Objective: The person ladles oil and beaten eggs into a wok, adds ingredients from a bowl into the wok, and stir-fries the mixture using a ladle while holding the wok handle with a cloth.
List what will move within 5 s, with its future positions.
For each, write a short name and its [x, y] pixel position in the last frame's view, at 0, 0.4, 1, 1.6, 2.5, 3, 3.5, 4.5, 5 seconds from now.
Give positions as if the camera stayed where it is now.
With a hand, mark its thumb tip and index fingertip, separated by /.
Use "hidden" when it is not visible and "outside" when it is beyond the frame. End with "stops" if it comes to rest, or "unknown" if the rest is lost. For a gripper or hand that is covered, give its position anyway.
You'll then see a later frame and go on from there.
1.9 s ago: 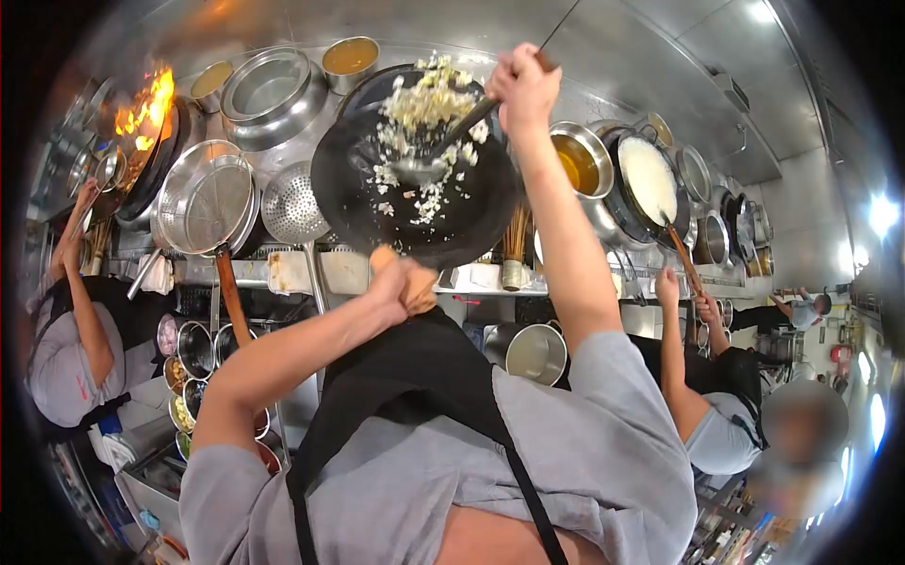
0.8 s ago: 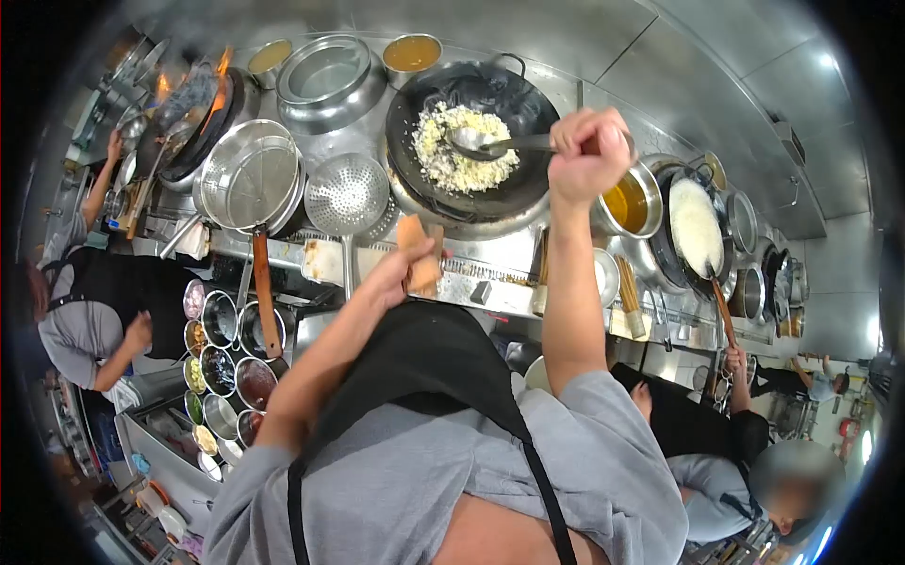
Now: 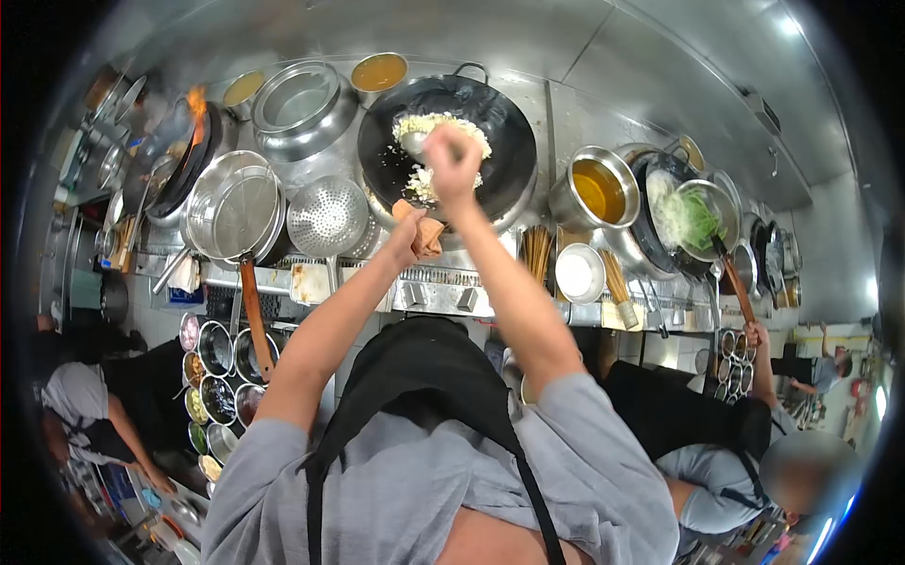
black wok: [447, 147] [483, 189] [452, 161] [439, 150] [442, 150] [450, 146] [446, 181] [434, 153] [437, 152]
long metal ladle with wooden grip: [426, 145] [532, 178] [472, 137] [492, 117] [478, 154] [435, 159] [497, 175] [485, 144] [451, 140]
folded orange cloth: [420, 229] [433, 261] [409, 249] [420, 224] [353, 293] [423, 227] [438, 250] [418, 227] [422, 225]
left hand: [422, 203]/[433, 209] [440, 236]/[444, 242] [421, 242]/[423, 247] [427, 213]/[429, 220] [359, 282]/[368, 280] [426, 202]/[437, 215] [441, 236]/[447, 240] [426, 220]/[428, 223] [426, 214]/[428, 218]
right hand: [433, 137]/[432, 155] [601, 91]/[581, 112] [470, 47]/[474, 56] [702, 120]/[647, 133] [495, 157]/[496, 157] [445, 148]/[449, 162] [567, 103]/[570, 115] [715, 64]/[635, 84] [531, 127]/[510, 142]

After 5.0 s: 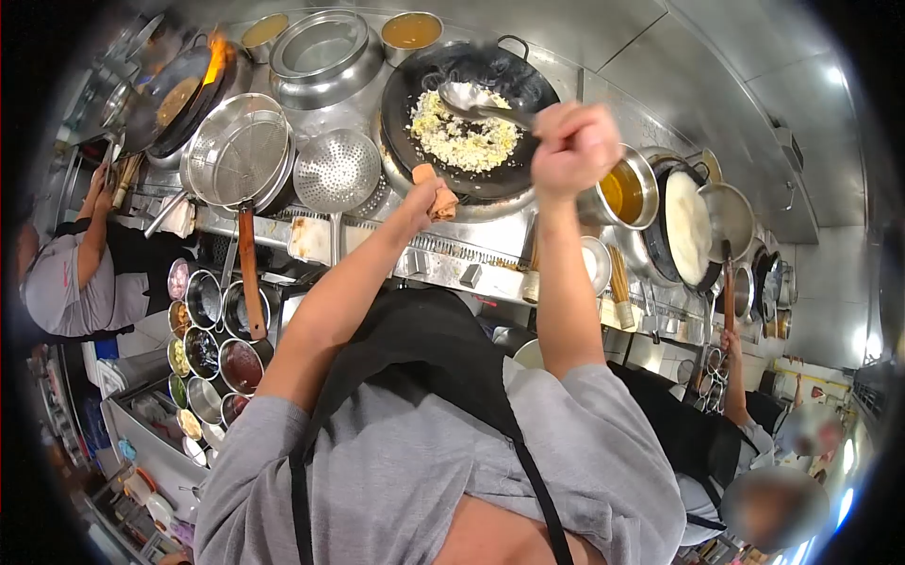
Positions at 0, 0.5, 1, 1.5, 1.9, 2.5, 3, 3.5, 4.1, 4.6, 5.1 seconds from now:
black wok: [470, 121] [472, 122] [480, 117] [472, 160] [467, 158] [465, 128] [472, 121] stops
long metal ladle with wooden grip: [502, 114] [507, 112] [459, 153] [531, 139] [520, 115] [533, 137] [516, 126] [476, 102] [523, 107] [531, 127] [471, 114]
folded orange cloth: [437, 194] [413, 231] [430, 195] [452, 234] [420, 271] [425, 210] [417, 230] [451, 195] [450, 193] [421, 199] [439, 195]
left hand: [443, 183]/[445, 187] [425, 219]/[435, 225] [434, 169]/[445, 182] [457, 209]/[466, 214] [432, 254]/[433, 259] [434, 205]/[436, 208] [437, 224]/[435, 225] [449, 213]/[445, 192] [452, 210]/[445, 189] [426, 221]/[417, 184] [447, 175]/[454, 188]
right hand: [591, 120]/[563, 129] [548, 106]/[539, 109] [496, 144]/[497, 157] [614, 75]/[616, 90] [573, 56]/[575, 77] [708, 70]/[655, 88] [597, 103]/[575, 122] [530, 104]/[522, 112] [603, 117]/[581, 128] [564, 90]/[555, 91] [507, 81]/[506, 96]

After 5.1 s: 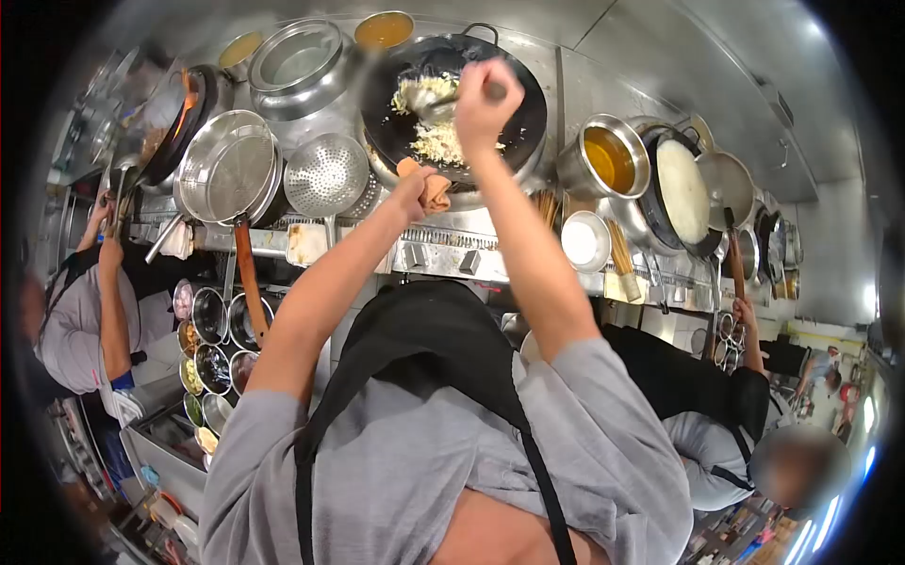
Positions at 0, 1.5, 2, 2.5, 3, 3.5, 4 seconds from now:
long metal ladle with wooden grip: [444, 99] [454, 166] [467, 166] [462, 216] stops
folded orange cloth: [427, 185] [417, 192] [383, 240] [352, 457] [396, 546] outside [304, 417]
small steel ingredient bowl: hidden hidden hidden outside outside [335, 552] [300, 364]
left hand: [433, 165]/[441, 177] [425, 184]/[426, 186] [387, 220]/[402, 220] [344, 451]/[344, 442] [395, 558]/[394, 551] [356, 564]/[357, 559] [305, 402]/[298, 394]
right hand: [475, 63]/[475, 77] [497, 225]/[472, 228] [490, 244]/[502, 228] [403, 353]/[397, 349] [350, 409]/[347, 406] outside outside

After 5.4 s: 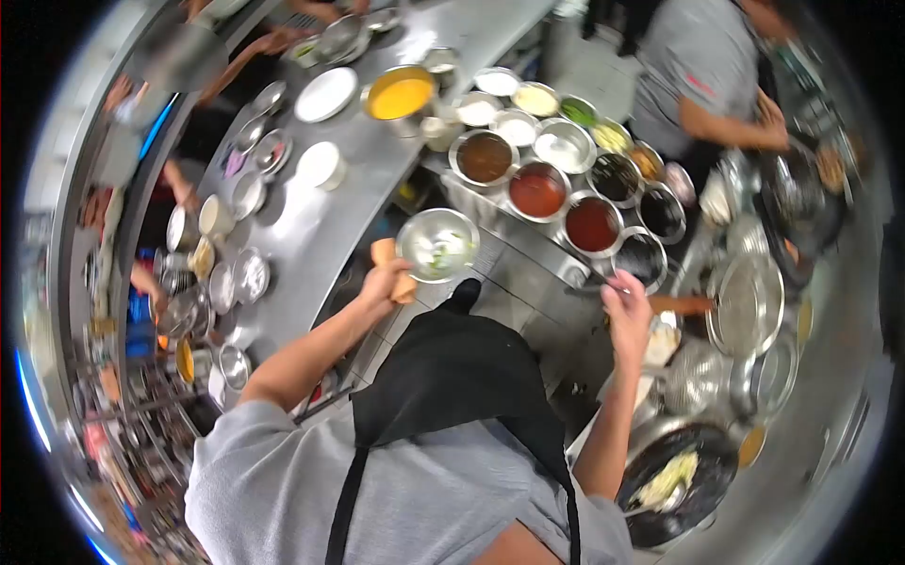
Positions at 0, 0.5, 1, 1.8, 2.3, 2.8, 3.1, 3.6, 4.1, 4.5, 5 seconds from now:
folded orange cloth: [393, 270] [333, 272] [415, 252] [553, 349] [353, 233] [339, 183] [450, 175] [571, 378] [601, 474] [648, 462] [647, 468]
small steel ingredient bowl: [437, 244] [269, 201] [269, 201] [269, 201] [269, 201] [269, 201] [269, 201] hidden hidden hidden hidden
sauce bottle: [437, 131] [439, 123] [547, 174] [684, 462] [499, 179] [440, 137] [442, 132] [442, 132] hidden hidden hidden
left hand: [410, 263]/[406, 262] [333, 252]/[342, 259] [433, 253]/[436, 259] [579, 345]/[589, 345] [355, 219]/[392, 217] [338, 170]/[348, 165] [435, 148]/[463, 156] [593, 382]/[588, 385] [613, 486]/[605, 472] [670, 464]/[654, 467] [662, 475]/[651, 472]
right hand: [607, 292]/[617, 273] [415, 136]/[444, 116] [559, 161]/[582, 143] [702, 482]/[700, 463] [493, 168]/[514, 155] [416, 143]/[440, 120] [440, 197]/[462, 192] [564, 413]/[564, 411] [525, 440]/[521, 438] [569, 528]/[572, 504] [589, 526]/[588, 525]

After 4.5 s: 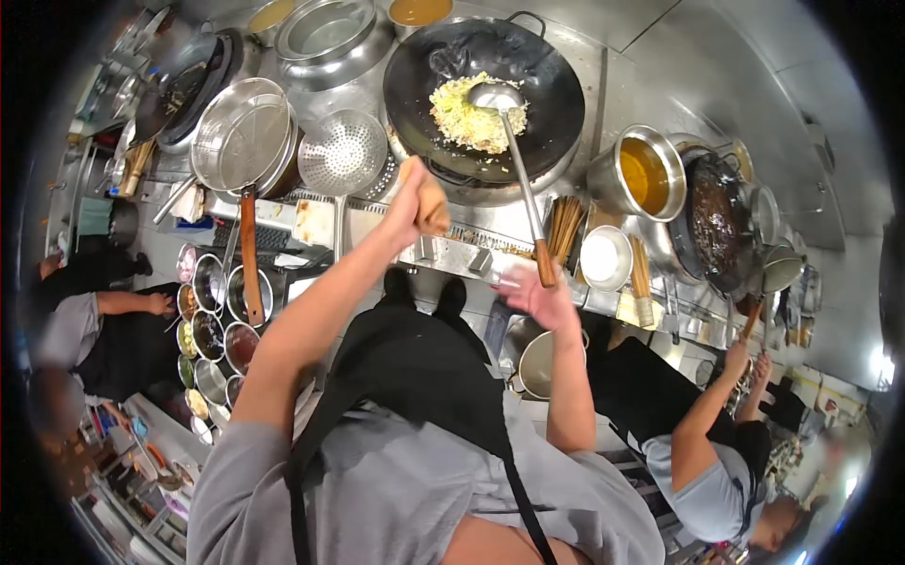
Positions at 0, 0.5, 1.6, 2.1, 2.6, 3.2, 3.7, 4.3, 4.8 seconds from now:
black wok: [484, 102] [481, 97] [456, 134] [472, 116] [471, 98] [457, 91] [472, 97] [468, 115] [465, 98]
long metal ladle with wooden grip: [520, 172] [480, 202] [550, 221] [532, 186] [512, 77] [490, 104] [459, 95] [500, 113] [506, 29]
folded orange cloth: [427, 198] [447, 180] [417, 238] [426, 223] [437, 186] [357, 262] [443, 179] [425, 217] [419, 206]
left hand: [418, 164]/[436, 178] [448, 155]/[455, 166] [426, 222]/[427, 224] [436, 218]/[437, 219] [448, 170]/[450, 180] [365, 259]/[381, 252] [457, 160]/[466, 169] [435, 210]/[439, 214] [429, 199]/[430, 204]
right hand: [554, 258]/[517, 268] [510, 287]/[515, 279] [595, 330]/[598, 305] [564, 276]/[551, 256] outside/[632, 42] [486, 120]/[490, 120] [473, 78]/[473, 97] [538, 81]/[541, 104] outside

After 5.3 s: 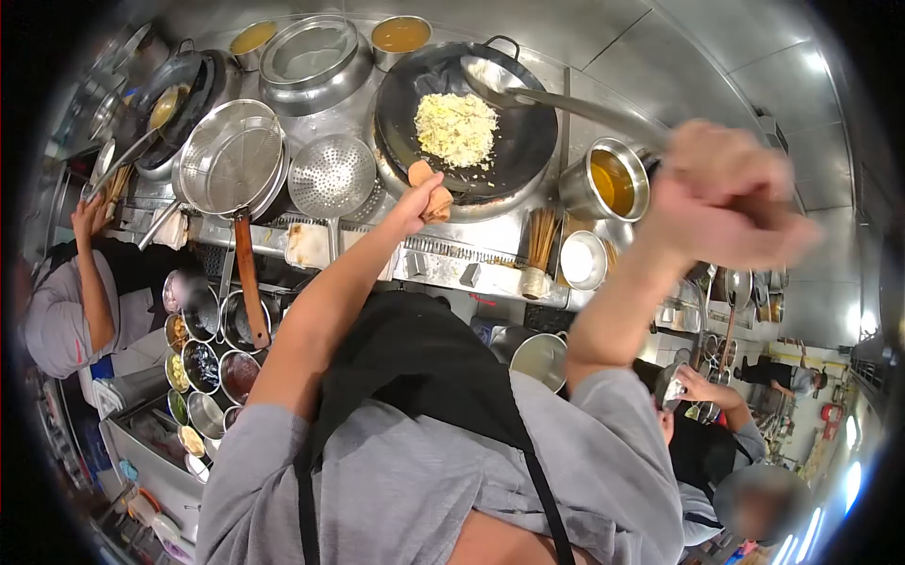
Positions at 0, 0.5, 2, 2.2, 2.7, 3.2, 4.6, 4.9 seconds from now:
black wok: [467, 123] [479, 124] [481, 150] [470, 124] [469, 126] [478, 126] [442, 167] [471, 135]
long metal ladle with wooden grip: [573, 106] [476, 118] [517, 125] [527, 67] [575, 114] [476, 116] [495, 144] [507, 102]
folded orange cloth: [431, 192] [404, 254] [442, 232] [413, 222] [428, 194] [387, 260] [413, 279] [424, 225]
left hand: [437, 179]/[440, 188] [416, 249]/[422, 246] [453, 213]/[454, 219] [422, 216]/[424, 219] [432, 178]/[439, 191] [396, 249]/[409, 252] [428, 265]/[424, 273] [433, 223]/[437, 227]
right hand: [812, 220]/[740, 184] [484, 132]/[490, 131] [561, 42]/[570, 57] outside/[576, 14] [734, 164]/[677, 162] [492, 111]/[494, 114] [574, 106]/[581, 131] [558, 36]/[563, 51]

